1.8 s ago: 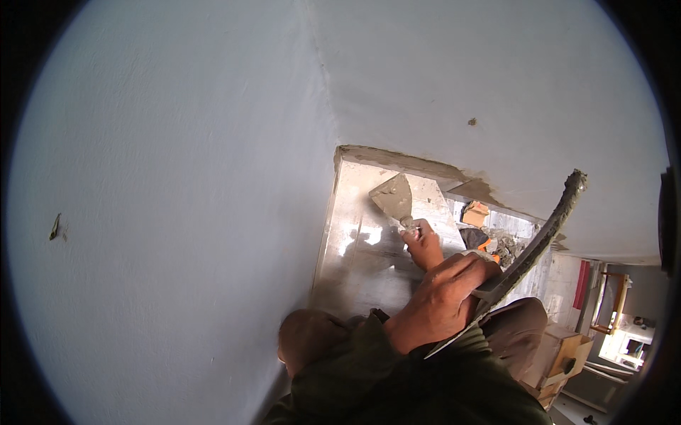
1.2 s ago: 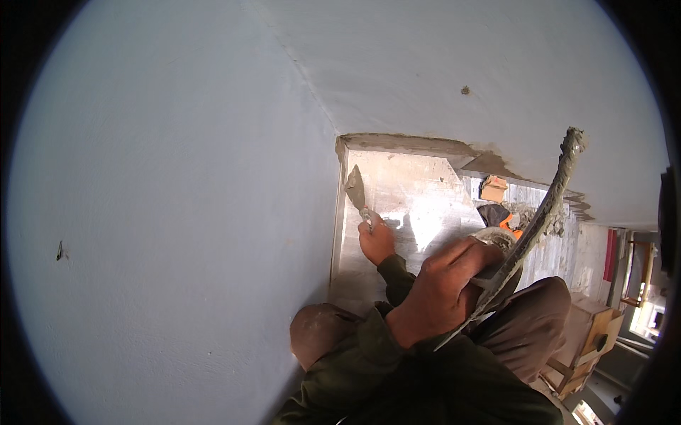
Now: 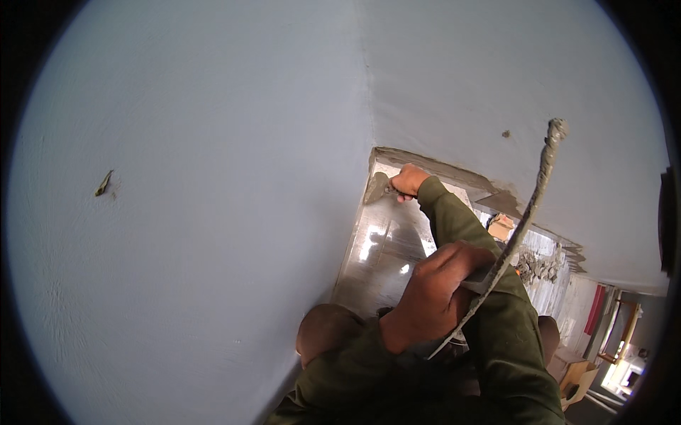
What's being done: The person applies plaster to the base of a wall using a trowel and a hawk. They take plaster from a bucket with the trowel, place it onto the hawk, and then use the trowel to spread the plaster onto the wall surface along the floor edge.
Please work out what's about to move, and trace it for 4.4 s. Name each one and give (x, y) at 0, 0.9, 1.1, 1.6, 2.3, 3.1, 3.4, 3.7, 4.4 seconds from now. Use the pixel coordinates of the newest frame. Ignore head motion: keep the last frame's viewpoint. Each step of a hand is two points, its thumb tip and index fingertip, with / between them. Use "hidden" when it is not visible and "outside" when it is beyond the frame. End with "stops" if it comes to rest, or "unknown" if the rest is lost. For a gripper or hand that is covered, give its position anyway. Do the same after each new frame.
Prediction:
small putty knife: (381, 188) (375, 189) (415, 196) (503, 281) (482, 296) (476, 303) (484, 294) (490, 292) (388, 225)
large rectangular steel plastering trowel: (515, 242) (503, 231) (501, 231) (414, 196) (443, 206) (431, 209) (358, 206) (277, 241) (331, 254)
left hand: (469, 281)/(485, 257) (457, 281)/(470, 255) (462, 279)/(478, 253) (435, 244)/(436, 230) (458, 239)/(456, 224) (451, 237)/(451, 217) (386, 246)/(376, 218) (300, 292)/(282, 268) (341, 315)/(338, 264)
right hand: (392, 183)/(400, 194) (390, 183)/(401, 196) (438, 206)/(442, 212) (521, 294)/(529, 290) (498, 307)/(501, 300) (495, 310)/(497, 315) (505, 311)/(504, 315) (511, 312)/(509, 314) (383, 255)/(384, 250)

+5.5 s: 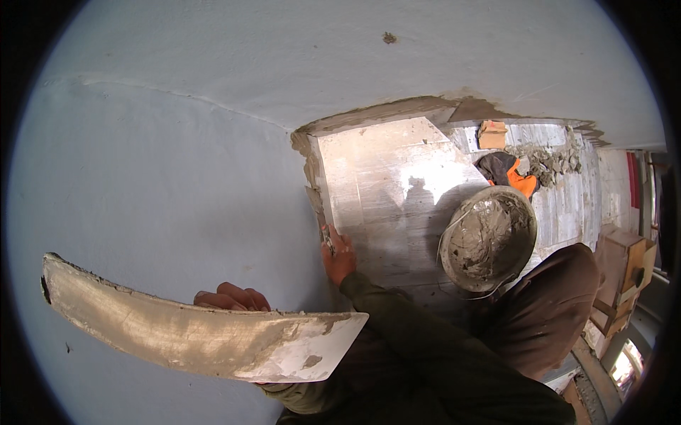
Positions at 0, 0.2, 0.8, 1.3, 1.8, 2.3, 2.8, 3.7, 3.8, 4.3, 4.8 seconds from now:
small putty knife: (321, 218) (318, 222) (335, 181) (327, 172) (320, 184) (324, 211) (336, 212) (345, 206) (345, 184) (331, 169) (333, 228)
large rectangular steel plastering trowel: (197, 338) (198, 339) (194, 337) (190, 338) (191, 338) (193, 340) (196, 346) (194, 349) (193, 347) (185, 355) (193, 349)
left hand: (239, 345)/(228, 314) (238, 345)/(232, 313) (261, 357)/(220, 313) (262, 359)/(223, 313) (252, 361)/(215, 315) (263, 365)/(218, 317) (249, 358)/(224, 320) (225, 352)/(225, 326) (230, 351)/(227, 323) (214, 359)/(208, 329) (225, 347)/(223, 325)
right hand: (325, 246)/(332, 226) (329, 256)/(333, 235) (348, 199)/(354, 196) (340, 181)/(349, 183) (328, 198)/(338, 198) (326, 233)/(336, 233) (341, 232)/(351, 236) (350, 227)/(359, 230) (353, 201)/(361, 202) (343, 182)/(353, 175) (353, 238)/(356, 236)

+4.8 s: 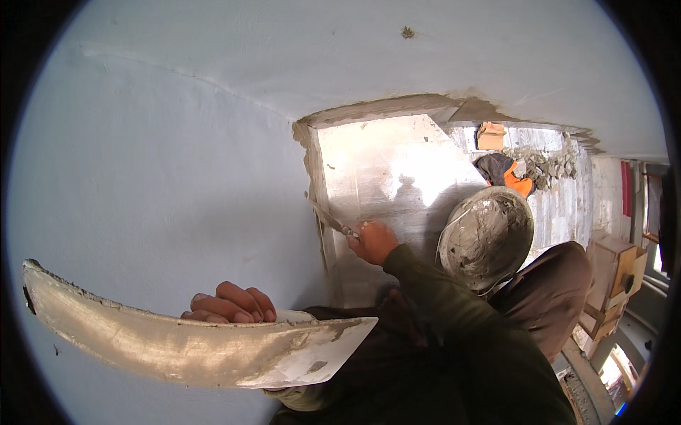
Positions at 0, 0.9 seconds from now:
small putty knife: (331, 221) (309, 161)
large rectangular steel plastering trowel: (194, 352) (170, 348)
left hand: (229, 348)/(228, 324) (243, 358)/(235, 326)
right hand: (351, 232)/(354, 230) (303, 153)/(314, 156)

